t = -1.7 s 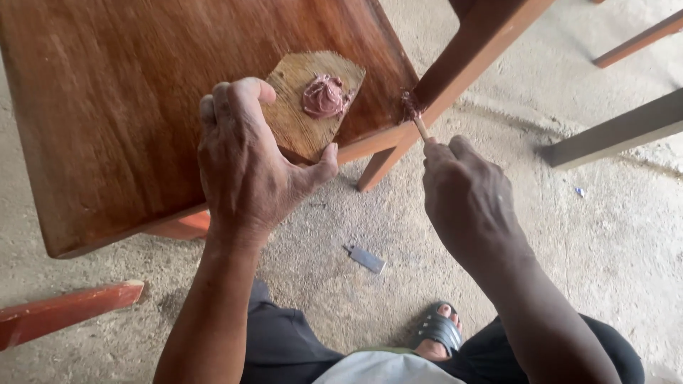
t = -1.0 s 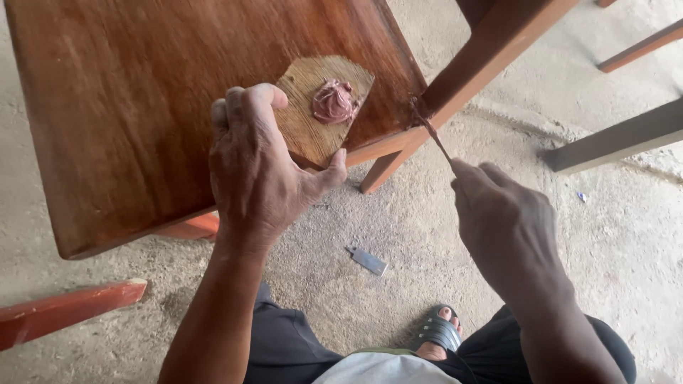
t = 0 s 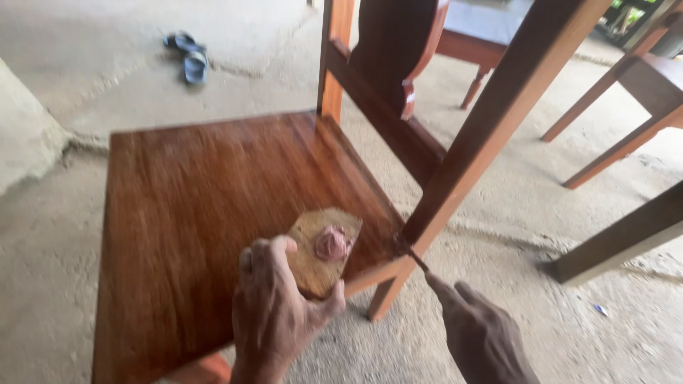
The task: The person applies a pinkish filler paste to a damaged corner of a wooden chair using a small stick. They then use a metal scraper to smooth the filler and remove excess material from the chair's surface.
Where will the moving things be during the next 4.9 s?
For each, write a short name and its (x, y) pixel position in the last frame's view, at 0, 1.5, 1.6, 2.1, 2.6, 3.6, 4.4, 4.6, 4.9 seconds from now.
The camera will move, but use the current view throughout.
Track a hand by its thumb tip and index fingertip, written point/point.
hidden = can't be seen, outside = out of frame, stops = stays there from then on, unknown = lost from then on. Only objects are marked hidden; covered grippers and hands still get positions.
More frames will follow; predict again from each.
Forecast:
wooden board with pink filler: (322, 251) (332, 242) (332, 242) (331, 243) (338, 244) stops
small wooden stick: (423, 266) (420, 252) (421, 252) (421, 253) (440, 291) (413, 265) (412, 273) (422, 279) (414, 273)
left hand: (339, 280)/(290, 244) (348, 273)/(301, 238) (347, 274)/(301, 239) (351, 276)/(302, 239) (358, 278)/(305, 244) stops
right hand: (450, 305)/(432, 272) (437, 283)/(424, 255) (433, 280)/(426, 262) (433, 285)/(426, 259) (459, 311)/(454, 283) (419, 272)/(415, 269) (416, 281)/(415, 282) (426, 291)/(423, 283) (418, 290)/(419, 276)

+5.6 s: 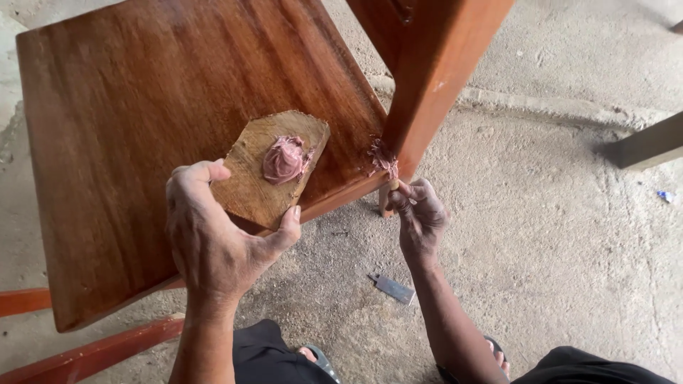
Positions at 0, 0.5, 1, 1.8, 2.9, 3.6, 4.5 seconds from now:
wooden board with pink filler: (272, 169) (244, 169) (243, 170) (242, 171) (249, 172) stops
small wooden stick: (394, 183) (410, 191) (348, 188) (361, 168) (373, 160) (375, 150) (379, 171)
left hand: (298, 208)/(218, 174) (274, 202)/(199, 168) (276, 210)/(203, 171) (277, 208)/(203, 173) (281, 209)/(208, 173) stops
right hand: (394, 198)/(398, 196) (417, 206)/(422, 193) (365, 226)/(355, 194) (381, 208)/(373, 175) (395, 196)/(384, 164) (393, 190)/(384, 159) (396, 212)/(385, 182)

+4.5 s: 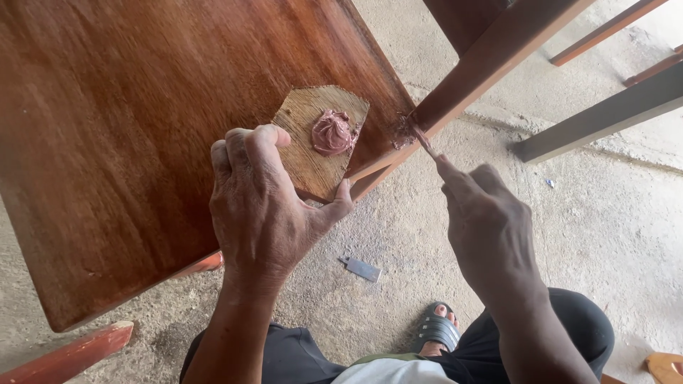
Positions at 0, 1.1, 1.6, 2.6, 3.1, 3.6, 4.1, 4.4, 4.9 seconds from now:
wooden board with pink filler: (320, 141) (321, 144) (321, 145) (325, 148) (334, 153) (344, 154) stops
small wooden stick: (430, 150) (416, 164) (418, 144) (458, 185) (424, 184) (418, 177) (411, 176) stops
left hand: (343, 181)/(281, 137) (353, 182)/(286, 144) (355, 183)/(286, 146) (362, 189)/(292, 149) (364, 193)/(304, 158) (373, 195)/(316, 159) (375, 199)/(319, 163) stops
right hand: (444, 187)/(435, 160) (438, 199)/(424, 174) (442, 187)/(427, 156) (461, 205)/(465, 184) (423, 194)/(421, 183) (418, 189)/(416, 180) (412, 185)/(410, 185) (411, 192)/(409, 194) (414, 188)/(411, 188)

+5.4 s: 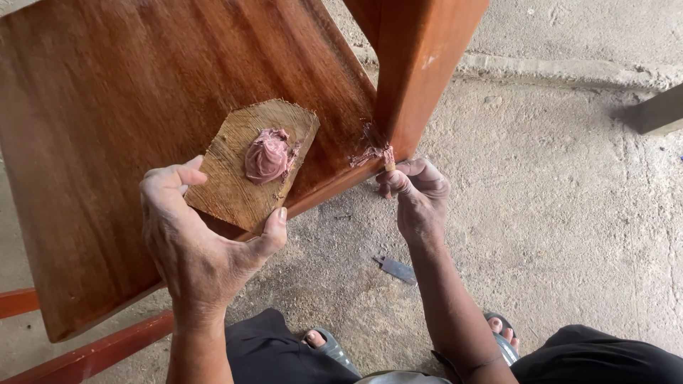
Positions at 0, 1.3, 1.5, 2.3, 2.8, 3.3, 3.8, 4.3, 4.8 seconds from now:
wooden board with pink filler: (255, 164) (241, 166) (226, 167) (290, 285) (302, 242) stops
small wooden stick: (390, 164) (423, 181) (439, 199) (449, 286) (353, 247) (313, 277) stops
flat metal scraper: (397, 270) (397, 270) (397, 270) (397, 270) (397, 270) (397, 270) (393, 270) (266, 293) (236, 346)
left hand: (283, 209)/(197, 183) (271, 204)/(187, 185) (259, 202)/(173, 187) (278, 349)/(251, 282) (312, 261)/(285, 244) (288, 280)/(263, 263) (276, 302)/(280, 296) (216, 269)/(305, 233) (310, 290)/(340, 300)
right hand: (394, 176)/(399, 177) (428, 183)/(424, 170) (453, 190)/(450, 178) (542, 216)/(509, 218) (381, 243)/(382, 239) (340, 260)/(340, 247) (387, 261)/(392, 255) (350, 226)/(352, 209) (346, 315)/(307, 289)

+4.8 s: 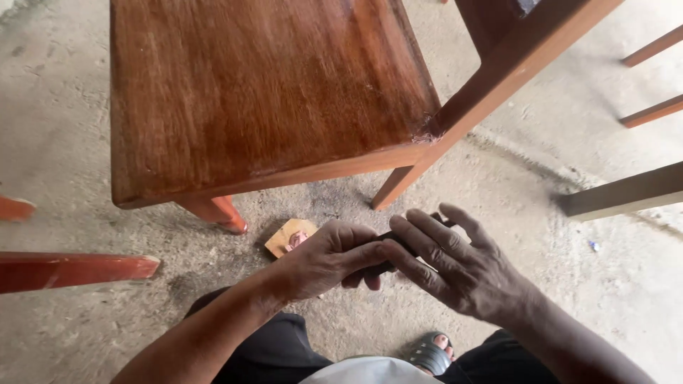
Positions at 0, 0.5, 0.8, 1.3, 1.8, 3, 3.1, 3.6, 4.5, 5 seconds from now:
flat metal scraper: (391, 243) (420, 116) (405, 108) (401, 104) (405, 105) (415, 110) (415, 109) (412, 103) (415, 115) (417, 122)
left hand: (385, 246)/(394, 267) (325, 199)/(309, 238) (297, 152)/(266, 128) (313, 147)/(260, 104) (320, 165)/(268, 97) stops
right hand: (406, 276)/(395, 240) (459, 108)/(459, 100) (449, 72)/(463, 88) (439, 88)/(443, 86) (444, 90)/(449, 88) (445, 104)/(450, 90) (444, 105)/(450, 88) (450, 96)/(455, 82) (457, 105)/(451, 97) (457, 105)/(455, 104)

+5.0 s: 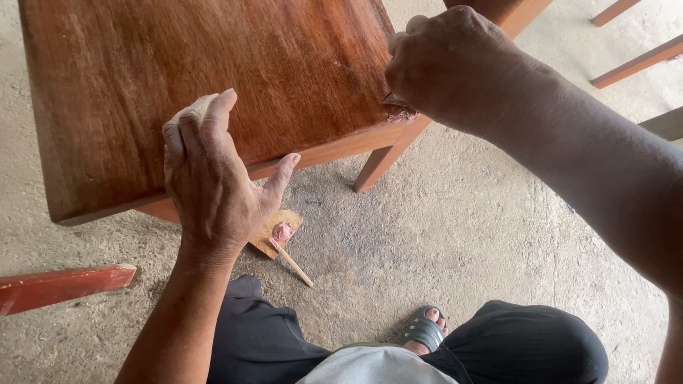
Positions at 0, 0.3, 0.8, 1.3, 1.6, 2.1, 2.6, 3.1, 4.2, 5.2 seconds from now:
flat metal scraper: (393, 100) (393, 102) (393, 107) (408, 106) (417, 106) (412, 107) (429, 114) (436, 120) (415, 187) (382, 226)
left hand: (291, 157)/(231, 93) (292, 158)/(231, 93) (291, 157)/(230, 92) (290, 157)/(229, 93) (290, 157)/(229, 93) (293, 158)/(228, 91) (292, 157)/(224, 86) (296, 155)/(230, 87) (354, 197)/(340, 189) (348, 215)/(332, 203)
right hand: (432, 78)/(429, 77) (434, 79)/(432, 79) (438, 87)/(423, 81) (446, 88)/(439, 85) (447, 91)/(446, 81) (440, 98)/(446, 94) (443, 109)/(459, 104) (448, 116)/(476, 117) (432, 188)/(426, 192) (392, 220)/(384, 219)

